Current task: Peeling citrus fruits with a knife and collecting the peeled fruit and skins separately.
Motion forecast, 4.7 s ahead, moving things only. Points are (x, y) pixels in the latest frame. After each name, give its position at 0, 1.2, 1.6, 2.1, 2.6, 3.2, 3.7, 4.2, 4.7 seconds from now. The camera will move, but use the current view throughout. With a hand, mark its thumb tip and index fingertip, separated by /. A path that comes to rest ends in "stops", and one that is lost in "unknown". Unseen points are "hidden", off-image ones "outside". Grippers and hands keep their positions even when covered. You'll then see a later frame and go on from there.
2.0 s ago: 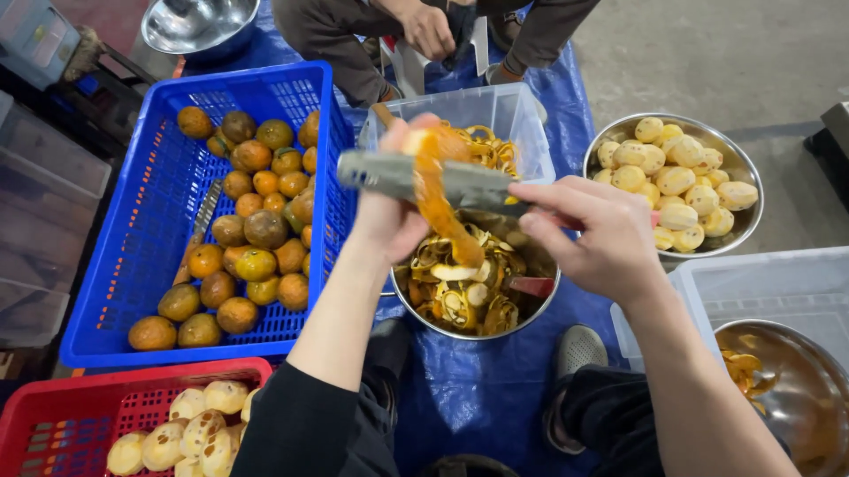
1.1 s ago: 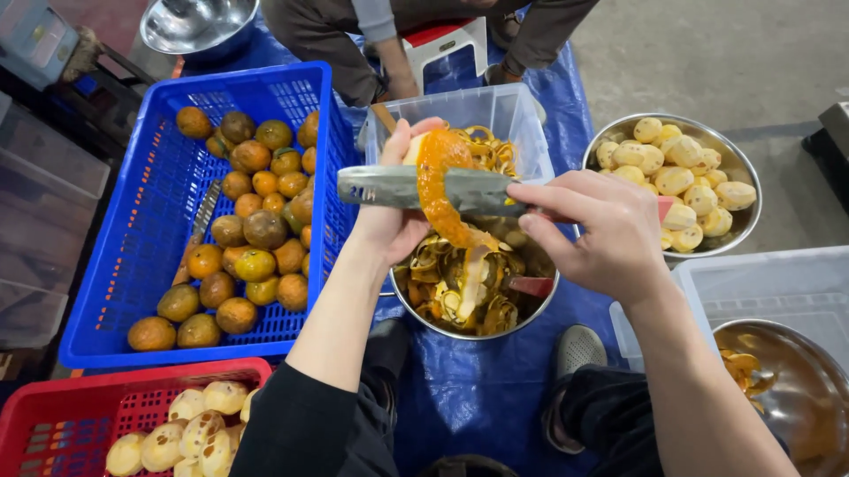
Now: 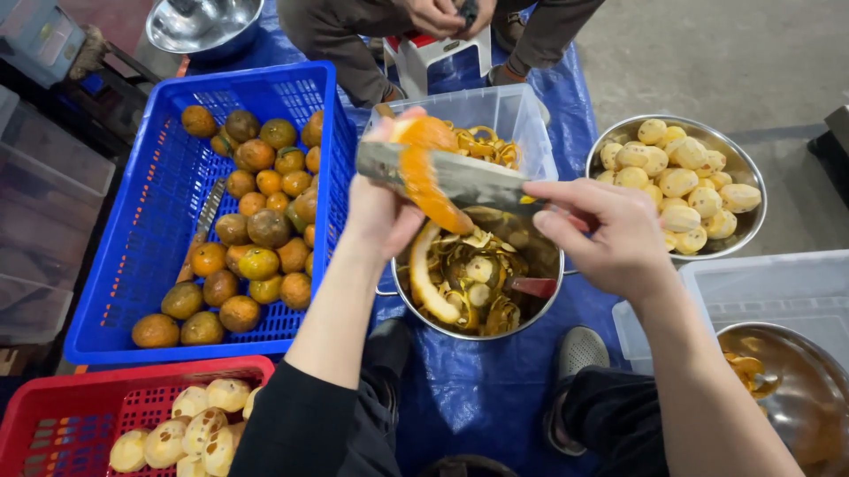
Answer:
citrus fruit: (422, 140) (451, 197) (426, 176) (415, 170) (434, 170) (472, 198) (425, 171) (424, 158) (416, 150)
broad knife with red handle: (488, 186) (453, 163) (522, 119) (468, 187) (455, 187) (481, 151) (485, 172) (454, 196) (458, 190)
left hand: (385, 121)/(418, 109) (439, 144)/(469, 139) (401, 139)/(443, 154) (381, 132)/(423, 146) (386, 131)/(435, 138) (450, 145)/(486, 164) (391, 141)/(431, 153) (381, 137)/(422, 143) (369, 127)/(419, 134)
right hand: (537, 214)/(528, 192) (516, 200)/(489, 158) (553, 178)/(529, 138) (506, 233)/(493, 195) (496, 221)/(480, 189) (516, 197)/(495, 156) (511, 213)/(505, 175) (490, 234)/(481, 205) (490, 230)/(481, 199)

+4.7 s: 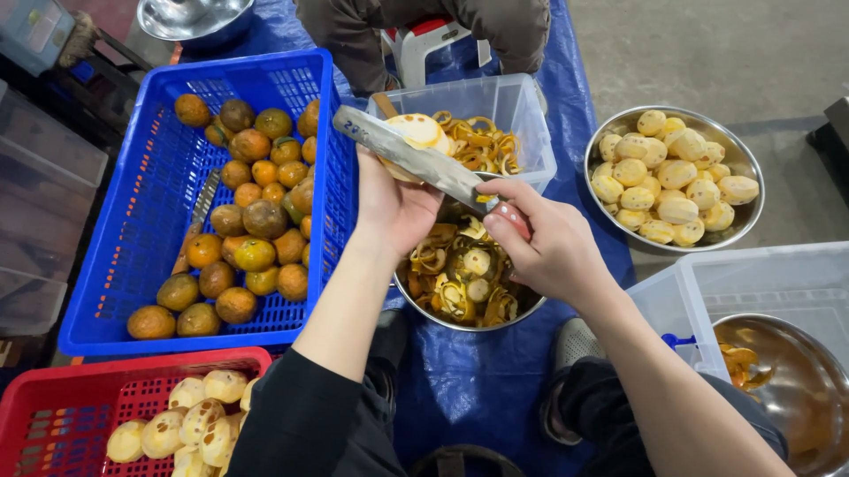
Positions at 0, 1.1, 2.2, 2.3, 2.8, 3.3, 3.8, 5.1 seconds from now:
citrus fruit: (415, 140) (407, 158) (426, 175) (451, 189) (438, 159) (432, 149) stops
broad knife with red handle: (458, 182) (464, 173) (477, 171) (483, 167) (496, 156) (461, 188) (467, 185) (506, 159)
left hand: (367, 117)/(417, 124) (375, 121)/(437, 133) (401, 126)/(461, 148) (428, 132)/(480, 162) (411, 119)/(448, 139) (409, 126)/(439, 142) (415, 132)/(445, 126) (401, 109)/(437, 124)
right hand: (490, 222)/(481, 191) (505, 213)/(494, 182) (518, 207)/(501, 178) (518, 201)/(499, 172) (530, 203)/(516, 174) (498, 225)/(490, 191) (505, 220)/(497, 189) (535, 198)/(520, 173)

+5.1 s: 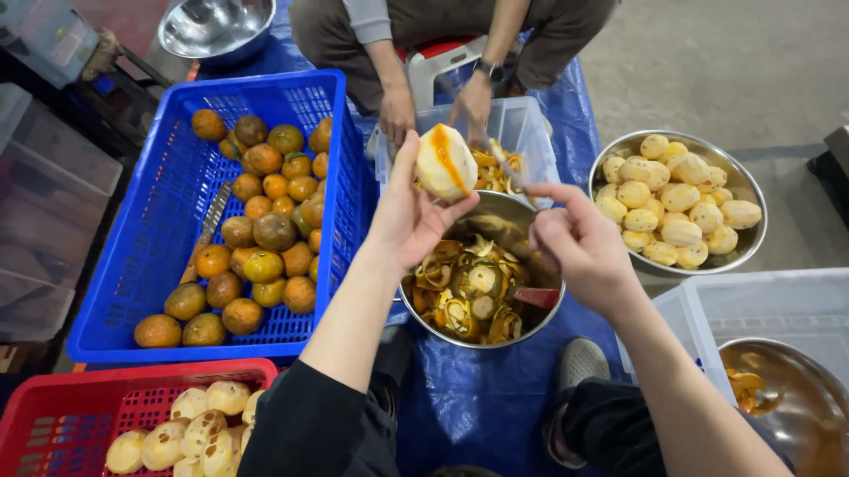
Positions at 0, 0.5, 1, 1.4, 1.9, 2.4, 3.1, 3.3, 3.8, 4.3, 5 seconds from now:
citrus fruit: (446, 163) (432, 157) (445, 161) (439, 159) (454, 182) (468, 196) (466, 216) (465, 214) (454, 197) (450, 179) (460, 196)
broad knife with red handle: (515, 179) (481, 206) (486, 200) (493, 196) (494, 189) (518, 203) (517, 182) (512, 187) (526, 192) (486, 216) (477, 191)
left hand: (415, 130)/(447, 144) (397, 131)/(439, 155) (424, 139)/(450, 157) (422, 142)/(446, 150) (423, 148)/(454, 138) (453, 168)/(470, 155) (462, 174)/(479, 177) (466, 178)/(476, 184) (446, 157)/(465, 165) (421, 157)/(443, 154) (432, 156)/(442, 160)
right hand: (543, 217)/(528, 193) (509, 238)/(500, 207) (514, 226)/(504, 199) (528, 221)/(519, 198) (540, 218)/(522, 195) (543, 206)/(517, 188) (548, 192)/(543, 255) (543, 194)/(544, 258) (548, 217)/(531, 178) (515, 248)/(511, 201) (506, 227)/(494, 184)

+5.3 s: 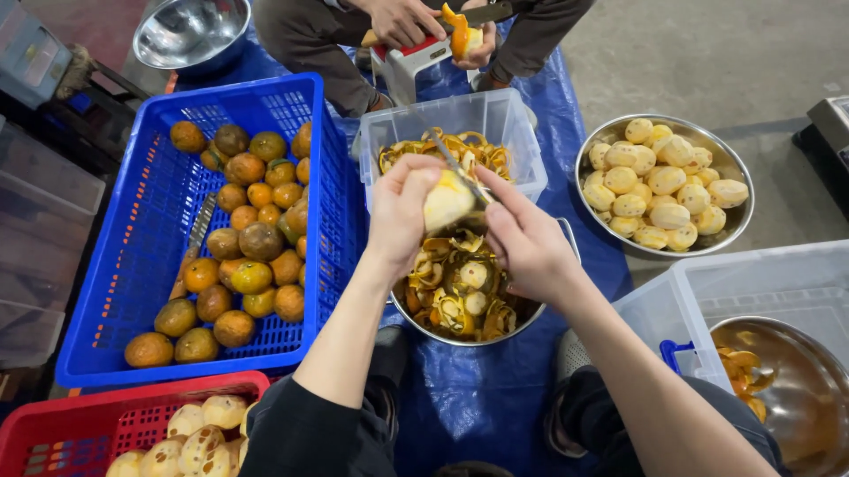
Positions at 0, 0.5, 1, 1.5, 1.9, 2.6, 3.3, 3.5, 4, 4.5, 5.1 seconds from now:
citrus fruit: (448, 200) (419, 182) (416, 157) (430, 165) (423, 171) (404, 158) (407, 153) (413, 156) (422, 164) (401, 154) (438, 180)
broad knife with red handle: (478, 193) (490, 185) (449, 204) (442, 193) (450, 188) (453, 194) (465, 186) (469, 184) (464, 184) (474, 192) (474, 167)
left hand: (428, 166)/(438, 163) (391, 150)/(427, 160) (377, 139)/(414, 144) (388, 145)/(428, 148) (394, 152)/(422, 148) (379, 146)/(406, 139) (388, 142)/(407, 140) (401, 151)/(416, 149) (410, 156)/(423, 155) (385, 151)/(413, 140) (424, 166)/(449, 165)
right hand: (496, 210)/(476, 176) (514, 207)/(498, 172) (477, 238)/(474, 184) (458, 225)/(469, 178) (471, 225)/(476, 184) (487, 229)/(485, 183) (500, 220)/(503, 176) (502, 220)/(503, 175) (497, 218)/(499, 175) (506, 226)/(508, 179) (515, 204)/(507, 150)

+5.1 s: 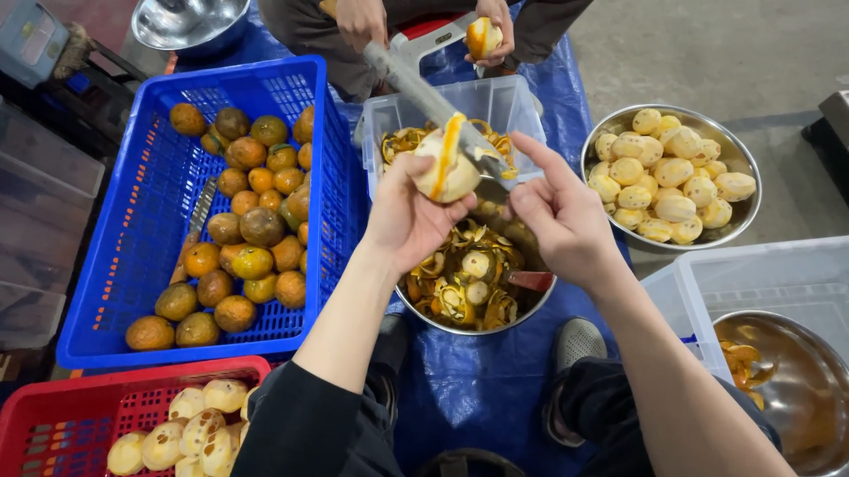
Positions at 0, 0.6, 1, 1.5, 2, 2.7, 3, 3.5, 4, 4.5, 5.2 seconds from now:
citrus fruit: (444, 167) (401, 159) (406, 163) (419, 151) (439, 153) (435, 153) (430, 155) (420, 153) (437, 150) (443, 148) (442, 161)
broad knife with red handle: (483, 154) (515, 241) (521, 229) (457, 196) (457, 189) (463, 181) (499, 152) (480, 154) (459, 182) (470, 188) (468, 177)
left hand: (431, 151)/(456, 152) (379, 127)/(422, 153) (376, 125)/(418, 148) (387, 126)/(423, 146) (407, 131)/(441, 146) (407, 135)/(438, 134) (399, 126)/(433, 130) (381, 123)/(419, 132) (394, 132)/(436, 136) (405, 133)/(448, 137) (409, 138)/(439, 128)
right hand: (524, 193)/(517, 137) (555, 273)/(545, 273) (548, 236)/(534, 226) (491, 232)/(484, 201) (479, 216)/(477, 189) (491, 214)/(485, 178) (520, 193)/(516, 158) (511, 207)/(504, 170) (491, 219)/(483, 182) (502, 223)/(494, 187) (506, 218)/(497, 186)

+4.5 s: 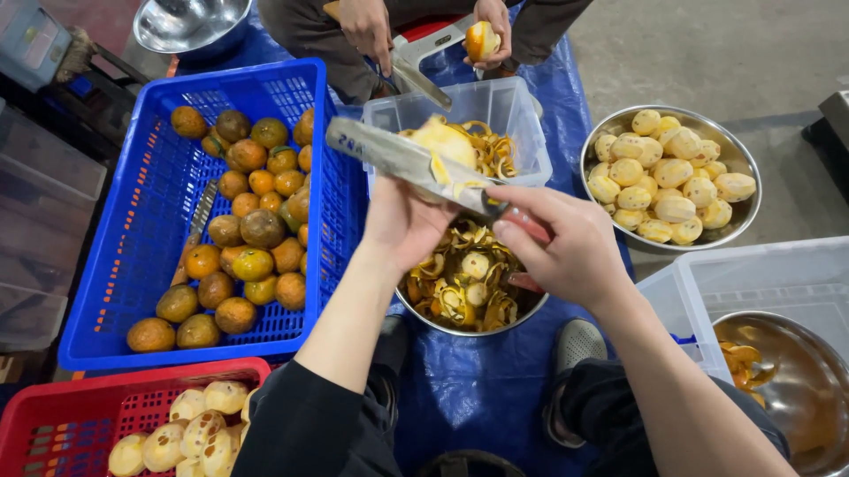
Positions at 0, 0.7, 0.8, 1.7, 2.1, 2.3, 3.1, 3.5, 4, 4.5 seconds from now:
citrus fruit: (440, 150) (440, 163) (445, 163) (430, 171) (441, 178) (433, 178) (447, 186) (424, 175) (419, 160) (449, 179)
broad knife with red handle: (467, 189) (465, 178) (469, 176) (514, 159) (496, 168) (465, 181) (479, 178) (492, 168) (451, 197) (458, 182)
left hand: (403, 135)/(446, 138) (407, 140)/(436, 130) (421, 146)/(444, 134) (407, 144)/(450, 133) (422, 154)/(450, 137) (419, 150)/(441, 139) (429, 164)/(444, 150) (395, 152)/(431, 140) (378, 134)/(421, 142) (411, 141)/(449, 143)
right hand: (499, 224)/(491, 188) (503, 219)/(494, 187) (503, 215)/(493, 183) (540, 185)/(518, 156) (521, 210)/(490, 159) (498, 222)/(481, 170) (508, 211)/(486, 168) (516, 201)/(496, 160) (484, 234)/(467, 193) (485, 217)/(469, 177)

